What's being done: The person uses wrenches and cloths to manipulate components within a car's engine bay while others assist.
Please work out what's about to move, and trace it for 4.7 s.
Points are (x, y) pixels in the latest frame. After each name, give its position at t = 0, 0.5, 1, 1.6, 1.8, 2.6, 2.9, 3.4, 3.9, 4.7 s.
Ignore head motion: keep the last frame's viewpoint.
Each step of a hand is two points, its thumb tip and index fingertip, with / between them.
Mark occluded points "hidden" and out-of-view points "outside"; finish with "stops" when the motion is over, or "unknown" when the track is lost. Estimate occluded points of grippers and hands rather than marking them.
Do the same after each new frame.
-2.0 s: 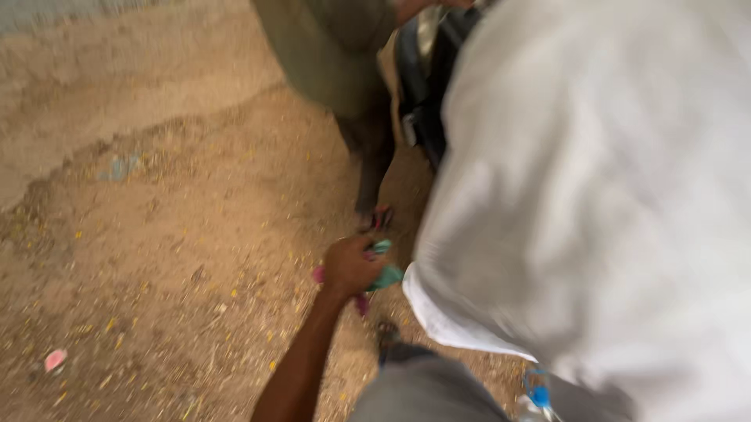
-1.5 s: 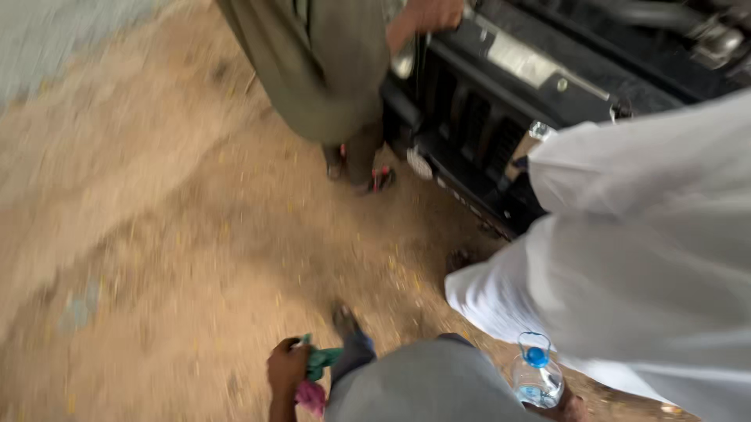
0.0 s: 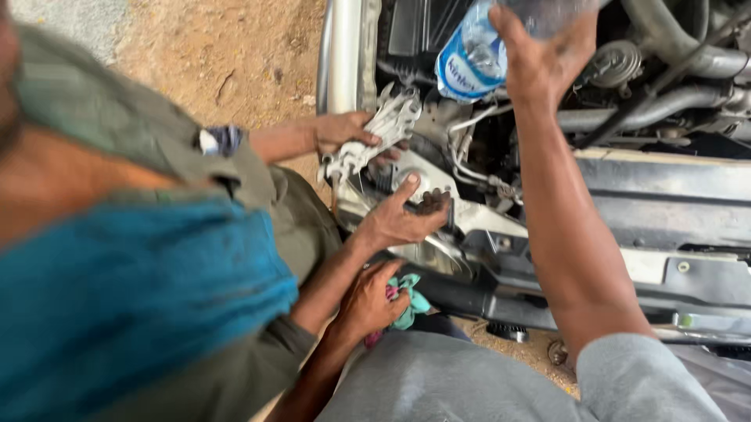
teal, pink and yellow cloth: (401, 305) (360, 279) (389, 239) (393, 263) (459, 244) (618, 197) (570, 217) (568, 218) (575, 214) (568, 214)
silver open-ended wrench: hidden hidden (403, 148) (490, 217) (623, 263) outside (719, 136) (714, 94) outside outside
left hand: (410, 265)/(414, 239) (362, 272)/(356, 252) (389, 226)/(386, 204) (400, 248)/(404, 231) (464, 246)/(467, 224) (627, 200)/(625, 175) (580, 220)/(569, 202) (574, 214)/(564, 204) (579, 208)/(569, 198) (573, 213)/(566, 199)
right hand: (498, 16)/outside outside (422, 80)/(425, 89) (524, 198)/(509, 193) (637, 242)/(628, 230) outside (738, 129)/(724, 121) (737, 90)/(726, 88) outside (679, 32)/(682, 39)

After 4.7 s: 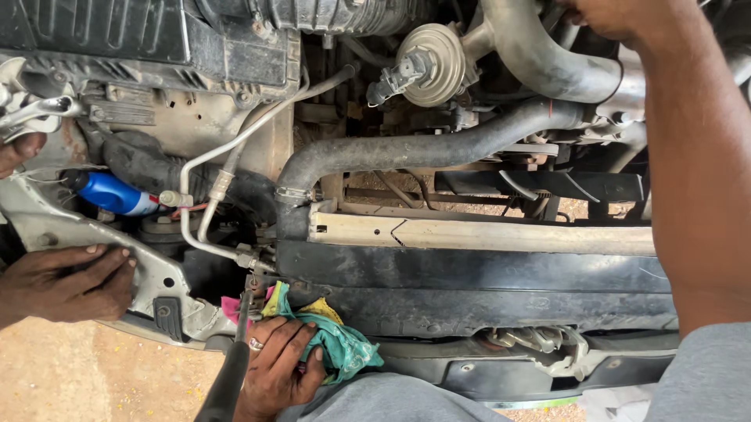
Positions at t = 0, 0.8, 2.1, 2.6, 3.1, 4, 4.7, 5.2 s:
teal, pink and yellow cloth: (323, 335) (352, 336) stops
silver open-ended wrench: (643, 144) (648, 157) (575, 23) (522, 152) (507, 133) (494, 119) (478, 119) (474, 115)
left hand: (317, 349)/(312, 326) (431, 134)/(424, 133) (427, 101)/(421, 96) (427, 107)/(415, 117) (390, 101)/(384, 89) (404, 135)/(380, 149) (408, 137)/(388, 152) (409, 137)/(386, 154)
right hand: outside/(569, 2) (658, 163)/(661, 158) (584, 24)/(585, 1) (545, 166)/(550, 153) (516, 137)/(520, 130) (509, 120)/(511, 111) (500, 128)/(499, 120) (494, 122)/(500, 115)

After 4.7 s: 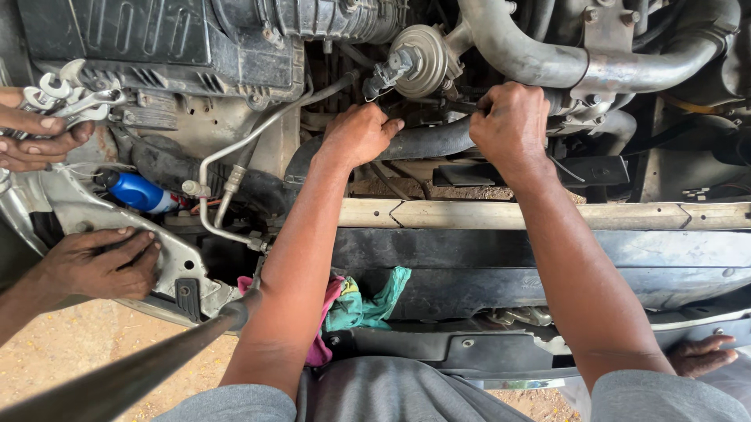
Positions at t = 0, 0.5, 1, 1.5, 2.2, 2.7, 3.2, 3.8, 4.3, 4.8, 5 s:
silver open-ended wrench: (465, 107) (460, 103) (457, 107) (470, 105) (475, 99) (466, 92) hidden hidden hidden (473, 99) (474, 92)
left hand: (401, 125)/(384, 141) (402, 125)/(382, 142) (400, 125)/(386, 137) (434, 116)/(434, 119) (422, 119)/(423, 127) (428, 121)/(431, 125) (436, 123)/(437, 119) (433, 123)/(433, 131) (432, 121)/(433, 127) (428, 118)/(430, 124) (426, 116)/(433, 121)
right hand: (482, 111)/(482, 105) (477, 106)/(482, 99) (479, 109)/(485, 100) (479, 111)/(489, 105) (484, 103)/(495, 102) (476, 99)/(487, 97) (465, 65)/(486, 31) (478, 47)/(494, 8) (467, 92)/(479, 69) (486, 91)/(487, 101) (486, 85)/(487, 97)

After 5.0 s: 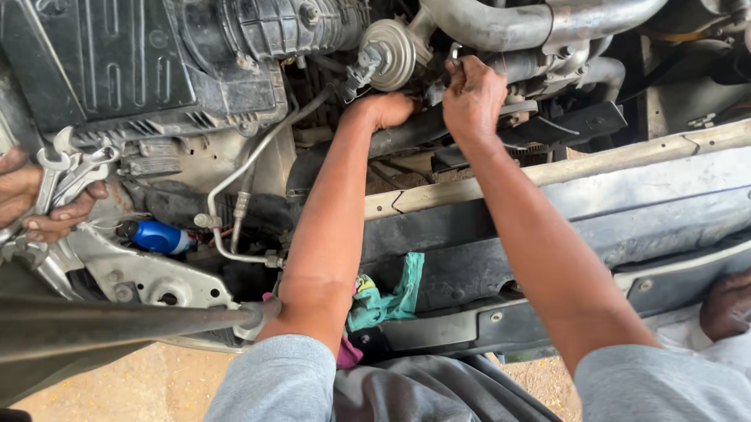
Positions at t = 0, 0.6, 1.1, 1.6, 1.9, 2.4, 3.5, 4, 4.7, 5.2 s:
teal, pink and yellow cloth: (373, 304) (373, 304) (373, 304) (373, 304) (373, 304) (373, 304) (373, 304) (373, 304) (373, 304) (355, 307)
silver open-ended wrench: (447, 73) (450, 81) (440, 94) (431, 94) (430, 93) (447, 101) (449, 93) (451, 81) (565, 160) (548, 245)
left hand: (411, 109)/(420, 112) (412, 110)/(411, 113) (414, 112)/(413, 112) (413, 109)/(420, 112) (411, 106)/(417, 105) (412, 113)/(418, 117) (410, 112)/(415, 107) (410, 110)/(426, 95) (393, 106)/(377, 116) (366, 342)/(360, 309)
right hand: (456, 63)/(460, 74) (459, 75)/(457, 71) (456, 96)/(450, 87) (446, 101)/(451, 94) (440, 98)/(447, 93) (449, 111)/(453, 107) (451, 96)/(453, 90) (450, 85)/(452, 77) (561, 159)/(562, 152) (528, 236)/(528, 222)

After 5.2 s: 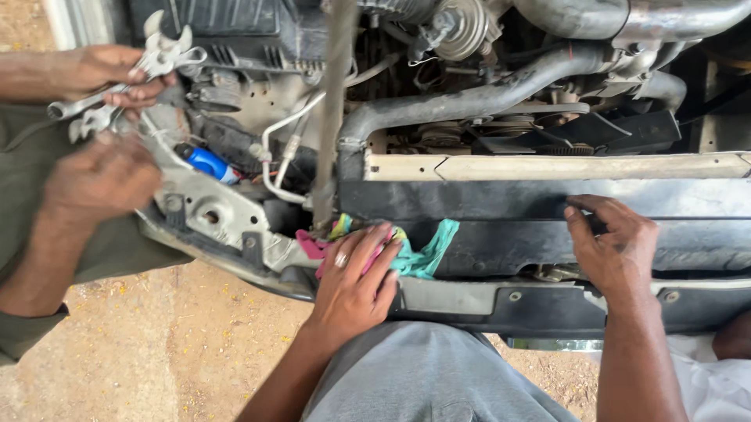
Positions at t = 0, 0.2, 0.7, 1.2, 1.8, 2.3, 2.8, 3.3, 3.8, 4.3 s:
silver open-ended wrench: (589, 218) (546, 237) (626, 148) hidden hidden hidden hidden outside hidden hidden
left hand: (396, 274)/(398, 240) (370, 292)/(369, 270) (374, 291)/(371, 269) (380, 289)/(364, 266) (323, 257)/(312, 250) (448, 208)/(454, 202) (489, 70)/(476, 65) (475, 71)/(458, 66) (474, 80)/(466, 81) (480, 74)/(471, 77)
right hand: (571, 207)/(574, 194) (525, 227)/(528, 212) (654, 127)/(651, 116) (538, 214)/(535, 197) (589, 181)/(593, 177) (622, 204)/(624, 199) outside (746, 271)/(745, 271) (733, 266)/(731, 266) (727, 262)/(726, 264)

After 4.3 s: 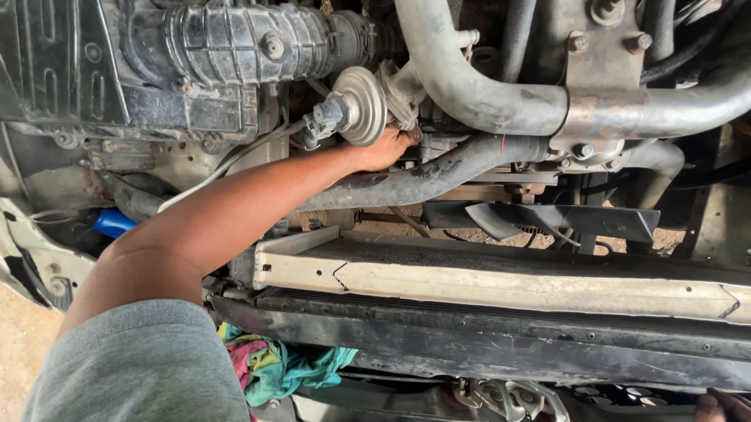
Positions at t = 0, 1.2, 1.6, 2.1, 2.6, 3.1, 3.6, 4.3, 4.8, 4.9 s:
teal, pink and yellow cloth: (276, 363) (276, 363) (262, 363) (266, 356) (265, 360) (265, 357) (261, 372) (253, 383) stops
left hand: (422, 136)/(416, 134) (326, 276)/(311, 238) (264, 386)/(241, 380) (268, 381)/(247, 376) (269, 374)/(246, 370) (268, 374)/(245, 370) (263, 396)/(234, 390) (154, 386)/(148, 376) (131, 399)/(136, 402) (230, 416)/(207, 411)
right hand: (701, 390)/(701, 390) (716, 417)/(717, 410) (716, 419)/(714, 411) (710, 411)/(705, 404) (713, 404)/(716, 415) (711, 412)/(712, 409) (709, 408)/(708, 400) (703, 378)/(713, 384) (703, 399)/(708, 394) (706, 401)/(709, 399)

